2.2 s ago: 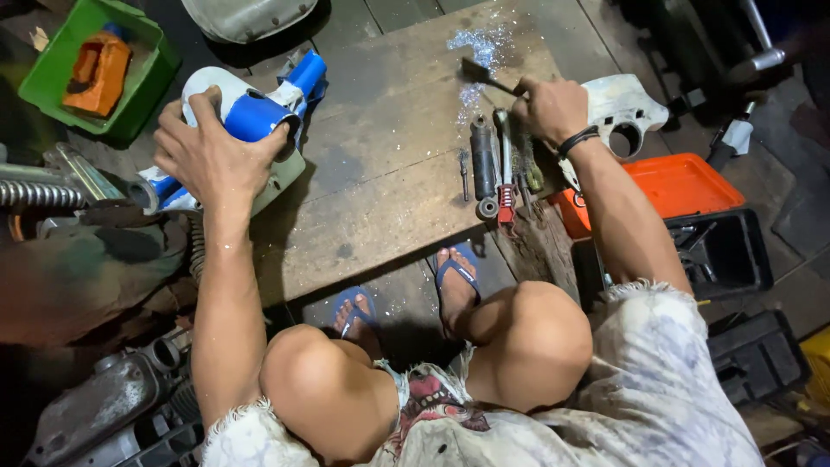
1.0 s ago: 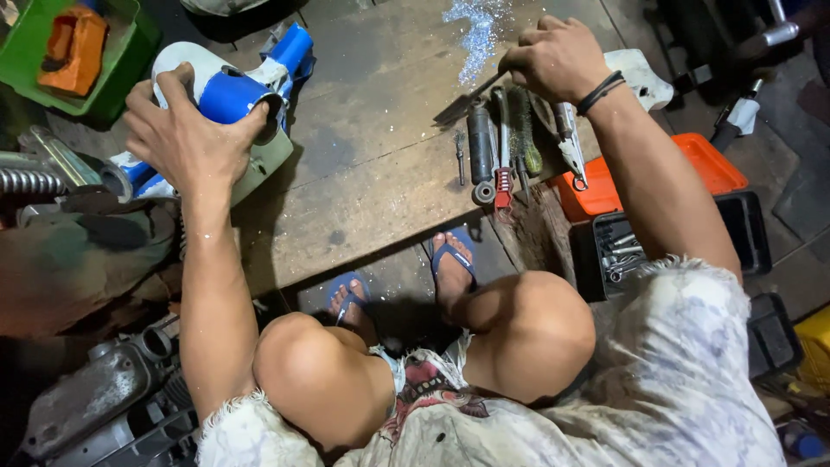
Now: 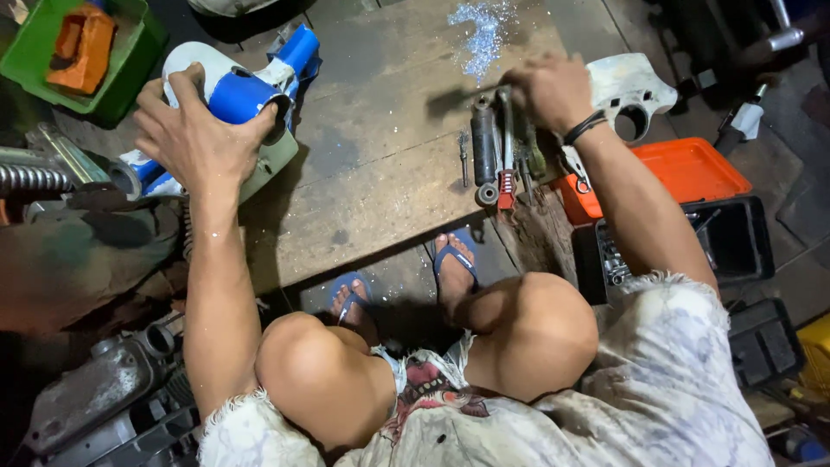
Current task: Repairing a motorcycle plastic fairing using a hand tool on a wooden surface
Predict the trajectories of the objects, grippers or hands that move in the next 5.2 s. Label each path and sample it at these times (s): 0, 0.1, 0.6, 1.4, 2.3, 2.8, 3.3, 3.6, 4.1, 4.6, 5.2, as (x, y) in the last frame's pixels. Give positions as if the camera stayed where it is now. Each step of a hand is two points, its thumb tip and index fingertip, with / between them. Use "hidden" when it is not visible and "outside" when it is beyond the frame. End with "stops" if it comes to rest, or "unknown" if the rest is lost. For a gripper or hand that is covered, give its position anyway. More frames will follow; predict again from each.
blue and white motorcycle fairing: (231, 114) (232, 114) (236, 118) (235, 117) (232, 114) (238, 118) (238, 118) (243, 120) (275, 121) (349, 148) (343, 147)
small black brush: (477, 92) (500, 68) (509, 49) (519, 50) (519, 61) (518, 50) (464, 83) (463, 84) (595, 112) (553, 124) (553, 124)
left hand: (274, 113)/(199, 75) (274, 111)/(200, 76) (279, 114)/(204, 79) (275, 115)/(201, 77) (275, 116)/(202, 78) (277, 116)/(201, 77) (283, 117)/(206, 83) (292, 117)/(212, 80) (314, 131)/(242, 84) (343, 134)/(287, 97) (337, 133)/(286, 98)
right hand: (504, 90)/(505, 80) (519, 73)/(522, 70) (553, 44)/(543, 43) (570, 37)/(556, 27) (569, 42)/(555, 34) (563, 49)/(551, 45) (498, 81)/(497, 67) (507, 76)/(498, 73) (609, 134)/(608, 131) (586, 144)/(591, 141) (573, 145)/(579, 144)

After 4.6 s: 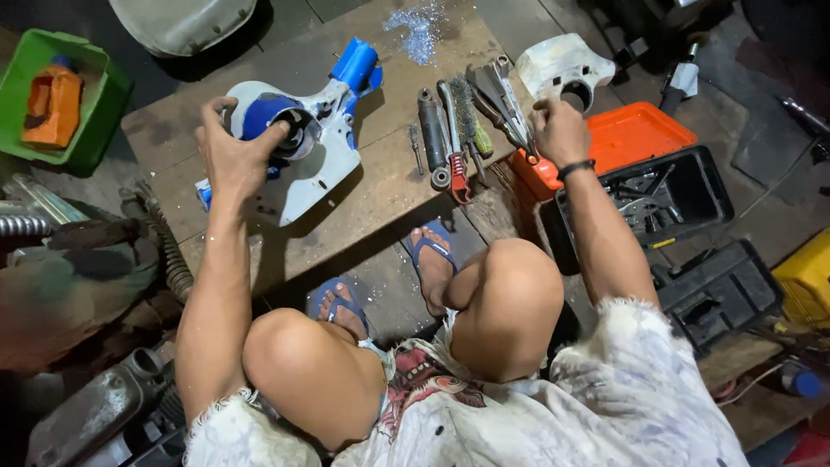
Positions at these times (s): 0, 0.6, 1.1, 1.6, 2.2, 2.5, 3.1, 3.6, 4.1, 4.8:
blue and white motorcycle fairing: (298, 143) (295, 143) (282, 149) (282, 157) (282, 158) (280, 154) (285, 157) (292, 153) stops
long thin metal file: hidden hidden (517, 89) (478, 103) (408, 128) (416, 138) (415, 138) (437, 102) (428, 112) (418, 99)
left hand: (289, 129)/(233, 103) (285, 130)/(234, 105) (262, 132)/(220, 118) (251, 138)/(224, 127) (240, 144)/(221, 129) (242, 139)/(221, 125) (264, 152)/(229, 122) (284, 173)/(237, 116) (275, 159)/(254, 128) (306, 157)/(265, 103)
right hand: (531, 114)/(535, 111) (520, 117)/(527, 116) (529, 103)/(537, 100) (504, 52)/(508, 57) (401, 103)/(392, 98) (410, 137)/(392, 119) (407, 127)/(388, 114) (405, 98)/(399, 105) (390, 103)/(387, 104) (374, 108)/(379, 119)

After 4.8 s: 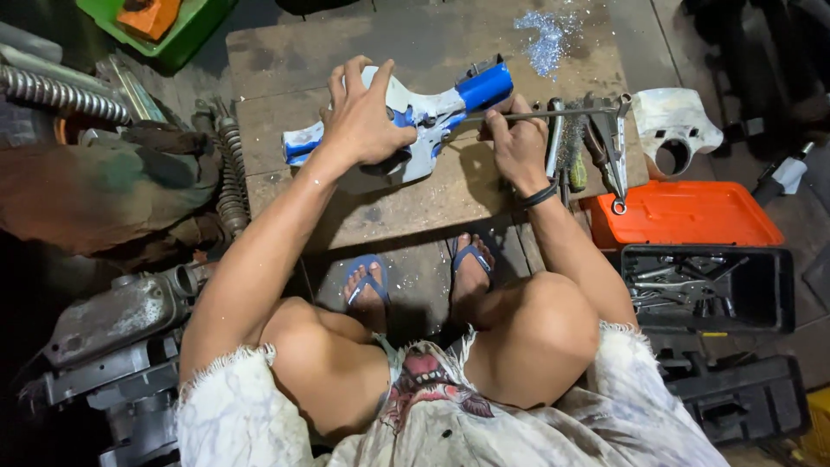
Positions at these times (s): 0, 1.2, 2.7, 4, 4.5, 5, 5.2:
long thin metal file: (545, 114) (521, 114) (544, 112) (543, 109) (533, 95) (530, 89) (531, 96)
right hand: (494, 108)/(495, 120) (484, 102)/(483, 112) (489, 102)/(487, 113) (493, 99)/(490, 110) (485, 97)/(489, 109) (483, 96)/(485, 106) (490, 102)/(496, 112)

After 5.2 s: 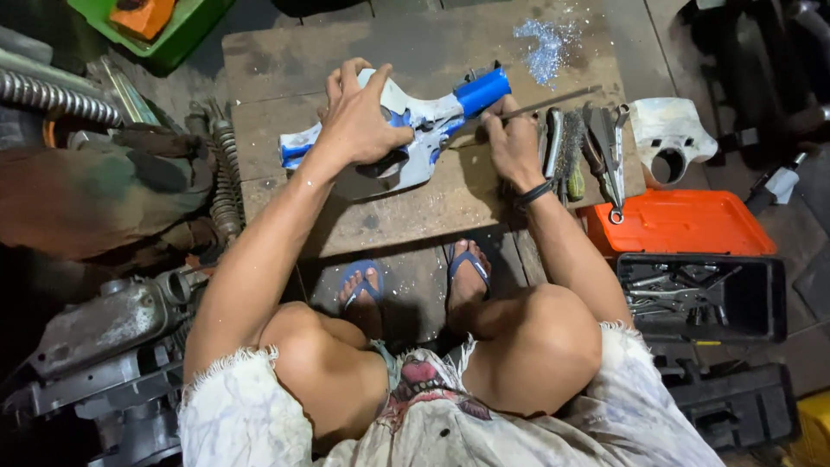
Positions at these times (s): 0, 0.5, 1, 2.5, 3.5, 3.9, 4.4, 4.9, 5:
long thin metal file: (532, 108) (541, 108) (545, 102) (547, 103) (539, 124) (536, 130) (543, 99) stops
left hand: (408, 137)/(390, 71) (406, 134)/(390, 72) (406, 135)/(391, 75) (405, 135)/(393, 82) (406, 134)/(394, 89) stops
right hand: (490, 112)/(496, 123) (480, 114)/(485, 116) (483, 113)/(489, 115) (479, 111)/(487, 119) (475, 118)/(479, 122) stops

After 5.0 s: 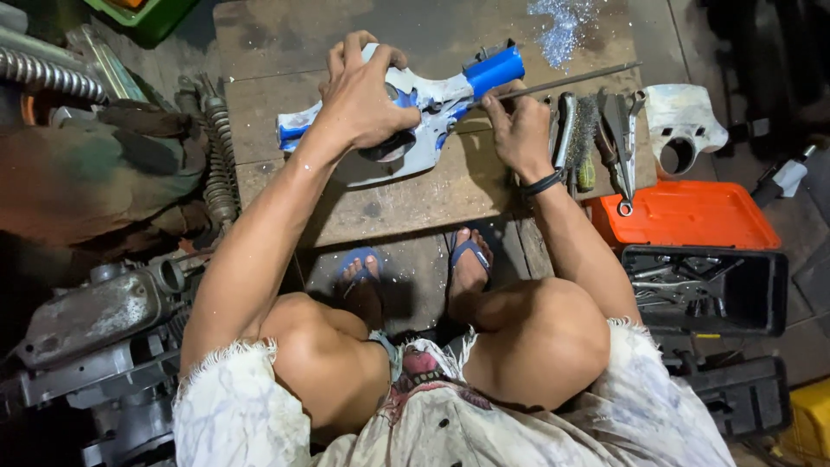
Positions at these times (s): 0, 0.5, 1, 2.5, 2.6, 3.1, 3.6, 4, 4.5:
long thin metal file: (560, 83) (553, 90) (552, 90) (560, 84) (557, 90) (558, 84) (556, 93) (554, 89) (552, 98)

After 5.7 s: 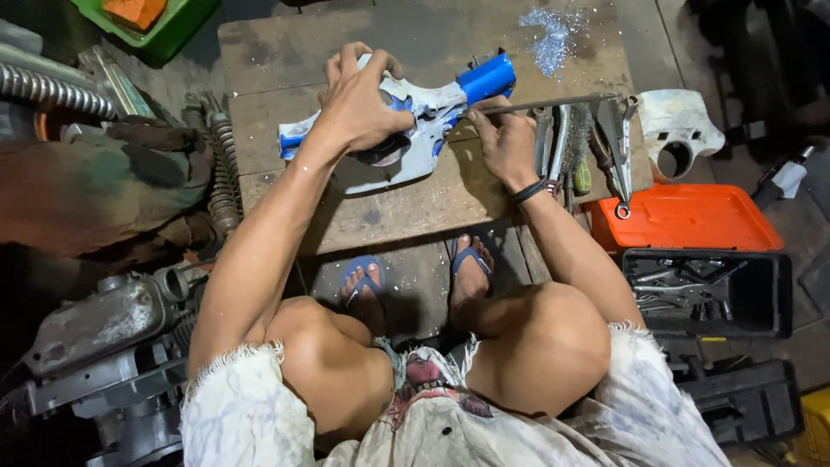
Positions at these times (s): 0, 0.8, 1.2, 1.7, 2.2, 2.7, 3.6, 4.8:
long thin metal file: (542, 104) (545, 111) (523, 107) (543, 112) (540, 112) (544, 108) (541, 99) (532, 117)

